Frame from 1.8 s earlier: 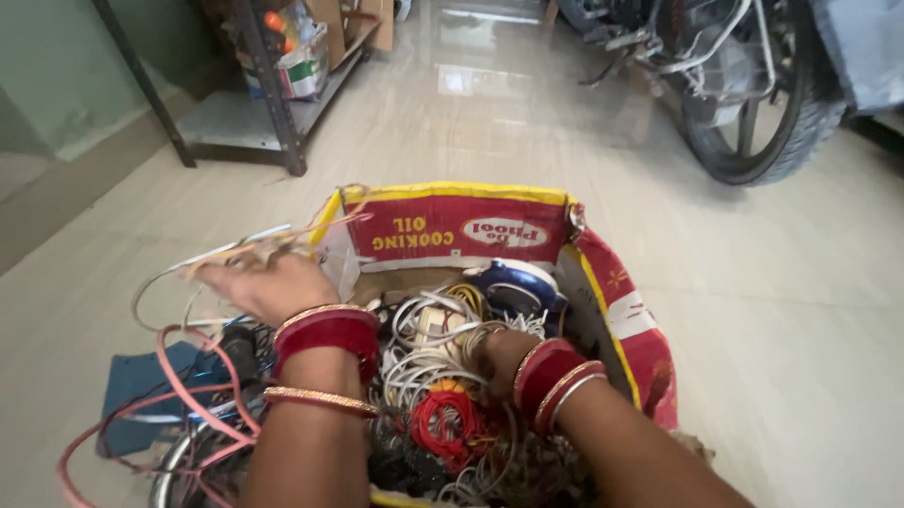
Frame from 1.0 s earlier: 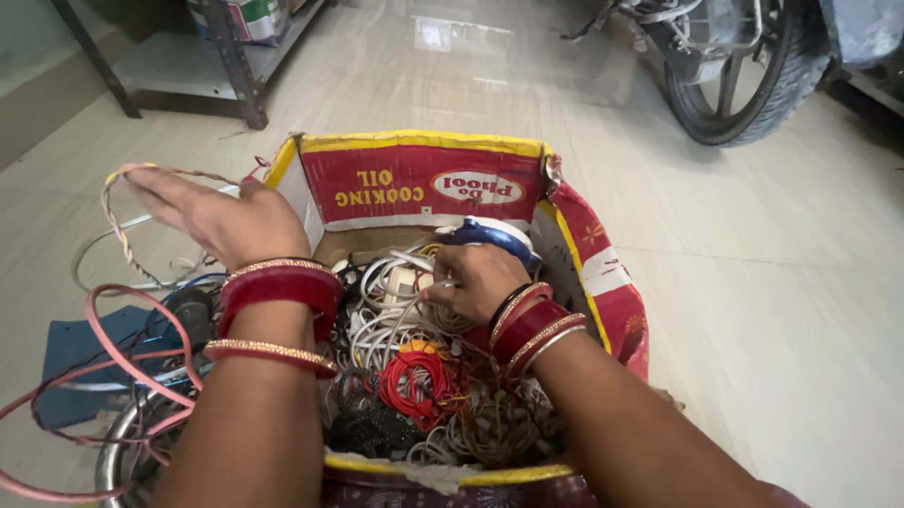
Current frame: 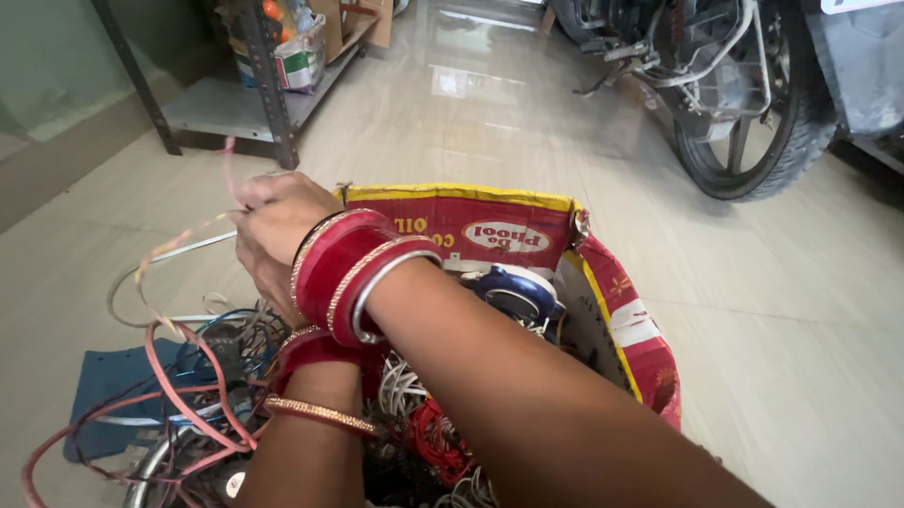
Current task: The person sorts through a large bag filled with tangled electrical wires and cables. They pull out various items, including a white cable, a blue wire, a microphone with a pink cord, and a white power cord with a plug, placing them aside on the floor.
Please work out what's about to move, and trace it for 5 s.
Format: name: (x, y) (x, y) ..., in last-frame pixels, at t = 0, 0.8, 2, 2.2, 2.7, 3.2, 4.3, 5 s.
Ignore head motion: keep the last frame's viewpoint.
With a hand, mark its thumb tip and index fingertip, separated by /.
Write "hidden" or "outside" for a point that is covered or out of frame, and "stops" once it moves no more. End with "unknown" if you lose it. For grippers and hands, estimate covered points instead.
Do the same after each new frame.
thin pink and yellow twisted wire: (191, 237) (279, 279) stops
white power cord with plug and orange tag: (401, 384) (435, 366) (466, 325) (478, 314) (446, 308) (472, 280) (472, 285) (496, 257)
left hand: (301, 215)/(270, 201) (444, 349)/(436, 324) (458, 313)/(459, 321) (469, 353)/(473, 342) (424, 292)/(408, 266) (457, 337)/(443, 291) (438, 332)/(416, 304) (473, 259)/(448, 210)
right hand: (237, 230)/(234, 241) (456, 363)/(452, 352) (524, 227)/(503, 216) (510, 240)/(514, 204) (458, 300)/(456, 324) (528, 228)/(500, 233) (598, 212)/(584, 227) (469, 257)/(464, 266)

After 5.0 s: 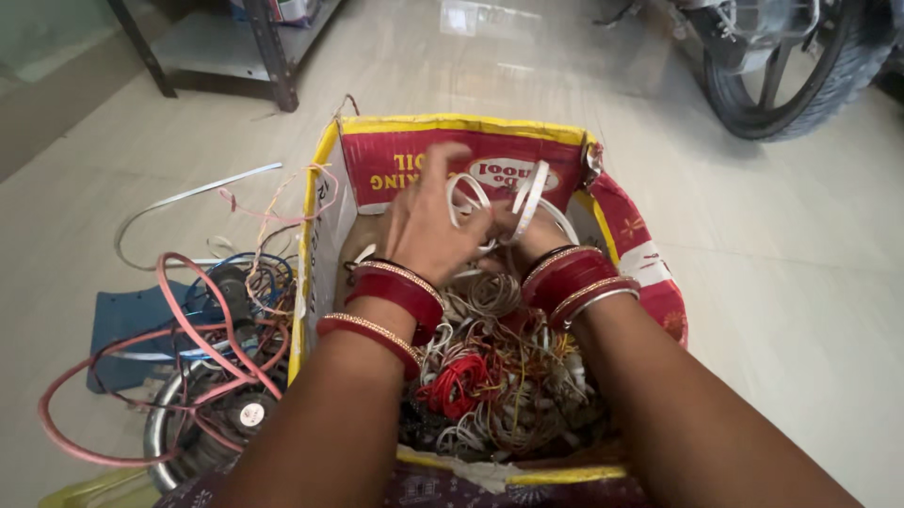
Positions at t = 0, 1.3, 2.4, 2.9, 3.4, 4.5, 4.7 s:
white power cord with plug and orange tag: (506, 209) (545, 206) (514, 240) (482, 229) (217, 161) (251, 276) (248, 267)
left hand: (482, 214)/(455, 161) (474, 238)/(464, 250) (520, 288)/(481, 221) (453, 234)/(449, 224) (283, 179)/(279, 176) (270, 166)/(278, 163) (267, 158)/(297, 146)
right hand: (478, 212)/(472, 223) (556, 185)/(546, 178) (536, 199)/(510, 205) (493, 213)/(490, 202) (451, 249)/(454, 225) (457, 311)/(460, 304) (472, 313)/(473, 297)

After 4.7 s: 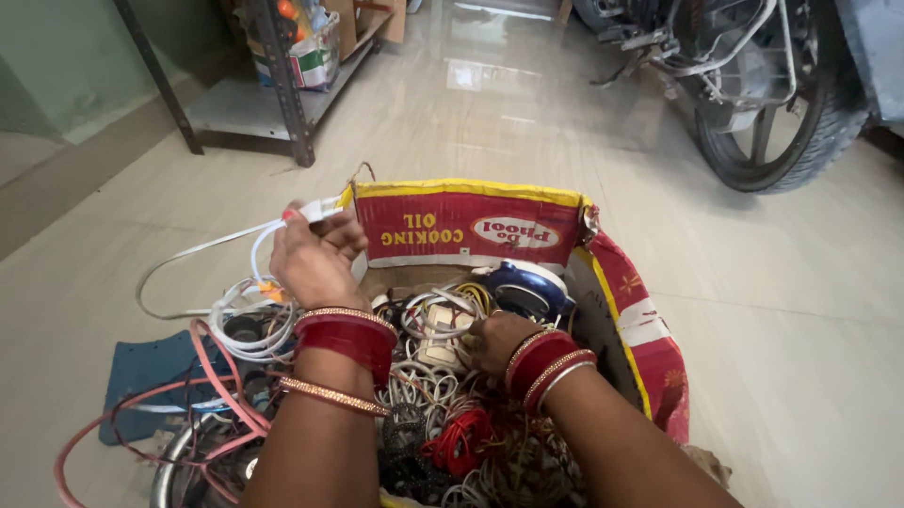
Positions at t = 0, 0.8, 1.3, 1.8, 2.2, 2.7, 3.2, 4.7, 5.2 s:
white power cord with plug and orange tag: (260, 310) (280, 318) (268, 321) (277, 340) stops
coiled beige wire: (494, 349) (494, 349) (494, 349) hidden hidden hidden hidden (462, 264) (413, 232)
left hand: (284, 212)/(311, 200) (317, 214)/(359, 230) (290, 220)/(259, 227) (356, 232)/(345, 206) (429, 338)/(432, 339) (422, 345)/(413, 334) (431, 351)/(423, 342) (449, 272)/(440, 249) (405, 241)/(391, 227)
right hand: (474, 355)/(475, 338) (335, 242)/(357, 199) (372, 253)/(378, 218) (410, 290)/(416, 279) (461, 360)/(461, 342) (464, 373)/(465, 351) (492, 345)/(505, 318) (482, 258)/(481, 256) (446, 266)/(440, 277)

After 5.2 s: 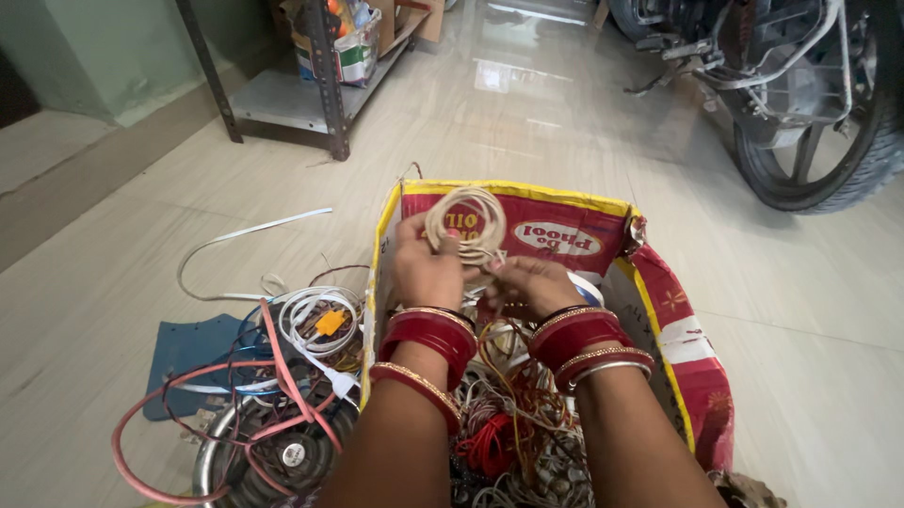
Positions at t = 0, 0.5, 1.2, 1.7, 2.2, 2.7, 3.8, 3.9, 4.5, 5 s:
coiled beige wire: (466, 226) (581, 226) (596, 250) (554, 248) (523, 267) (506, 309) (500, 311) (497, 308) (491, 303) (496, 292)
red connector with orange and yellow wires: (508, 370) (524, 347) (521, 320) (519, 309) (504, 302) (503, 286) (498, 290) (472, 268) (463, 230) (465, 219)
left hand: (455, 234)/(441, 219) (530, 345)/(521, 312) (501, 292)/(513, 285) (490, 266)/(502, 258) (492, 255)/(495, 257) (495, 256)/(489, 276) (494, 265)/(480, 271) (486, 253)/(476, 254) (456, 215)/(457, 209) (455, 207)/(451, 193)
right hand: (494, 262)/(485, 273) (593, 225)/(569, 239) (614, 258)/(597, 261) (579, 230)/(554, 236) (526, 257)/(524, 256) (538, 263)/(511, 261) (532, 258)/(530, 275) (523, 264)/(526, 277) (512, 297)/(510, 300) (521, 320)/(528, 314)

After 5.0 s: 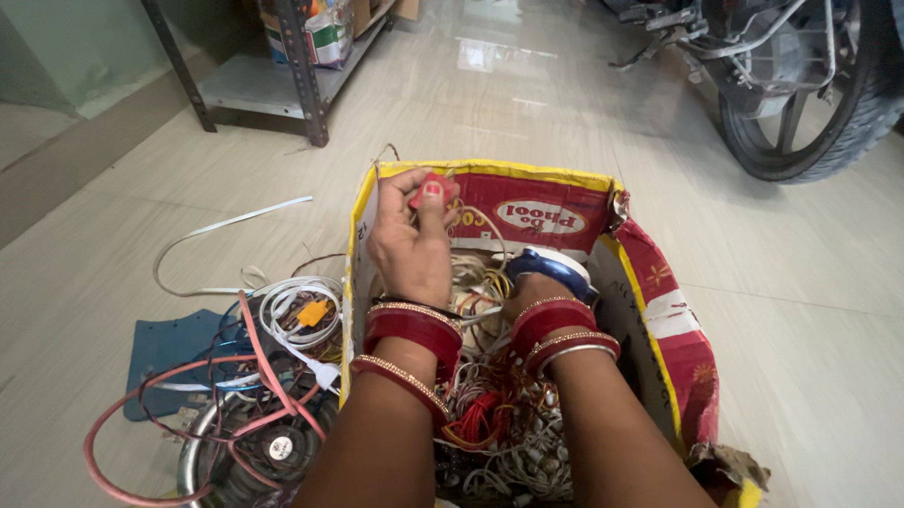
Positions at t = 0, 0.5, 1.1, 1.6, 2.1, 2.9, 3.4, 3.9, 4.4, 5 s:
coiled beige wire: (480, 275) (506, 270) (495, 255) (528, 240) (490, 220) (494, 243) (467, 236) (484, 226) (474, 228) (472, 230)
red connector with orange and yellow wires: (435, 198) (453, 231) (474, 297) (474, 299) (474, 285) (481, 296) (463, 283) (481, 279) (493, 304) (493, 304)
left hand: (434, 188)/(430, 174) (462, 216)/(459, 203) (492, 282)/(483, 251) (489, 264)/(484, 243) (475, 247)/(457, 222) (461, 251)/(445, 221) (431, 222)/(430, 207) (457, 220)/(448, 194) (403, 209)/(402, 184) (381, 207)/(384, 176)
right hand: (510, 303)/(517, 297) (538, 213)/(523, 226) (533, 215)/(551, 250) (584, 210)/(589, 241) (534, 221)/(515, 218) (568, 204)/(554, 220) (470, 264)/(467, 264) (496, 250)/(490, 224) (555, 241)/(549, 228) (574, 230)/(566, 216)

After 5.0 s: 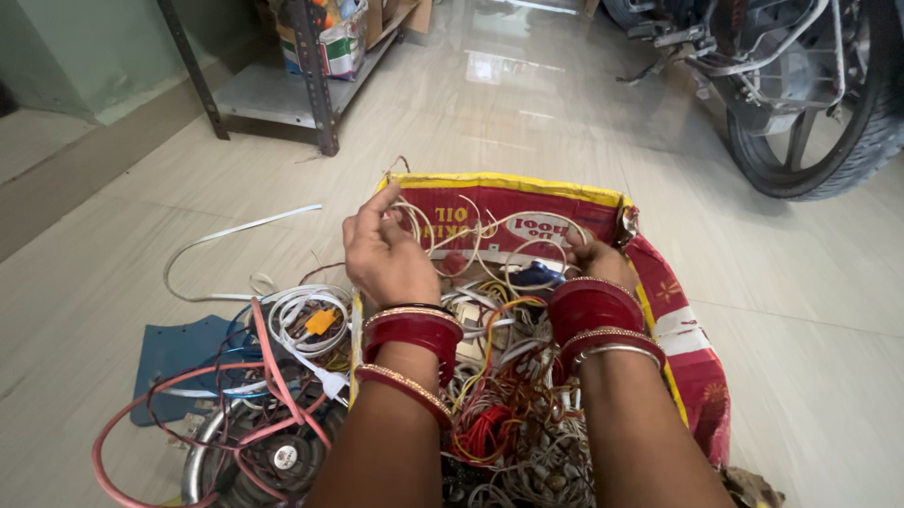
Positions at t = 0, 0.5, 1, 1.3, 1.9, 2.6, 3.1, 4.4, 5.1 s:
coiled beige wire: (480, 243) (474, 241) (469, 252) (467, 255) (483, 272) (490, 278) (502, 272) (463, 244) (474, 288)
left hand: (391, 219)/(395, 188) (415, 213)/(426, 189) (436, 217)/(447, 193) (434, 212)/(442, 193) (446, 228)/(462, 212) (492, 245)/(486, 251) (523, 256)/(523, 251) (411, 241)/(395, 228) (478, 236)/(478, 248)
right hand: (581, 243)/(573, 229) (541, 230)/(546, 237) (530, 240)/(510, 265) (505, 244)/(480, 273) (530, 241)/(498, 220) (521, 228)/(491, 236) (555, 226)/(539, 252) (616, 205)/(605, 200) (472, 292)/(471, 295)

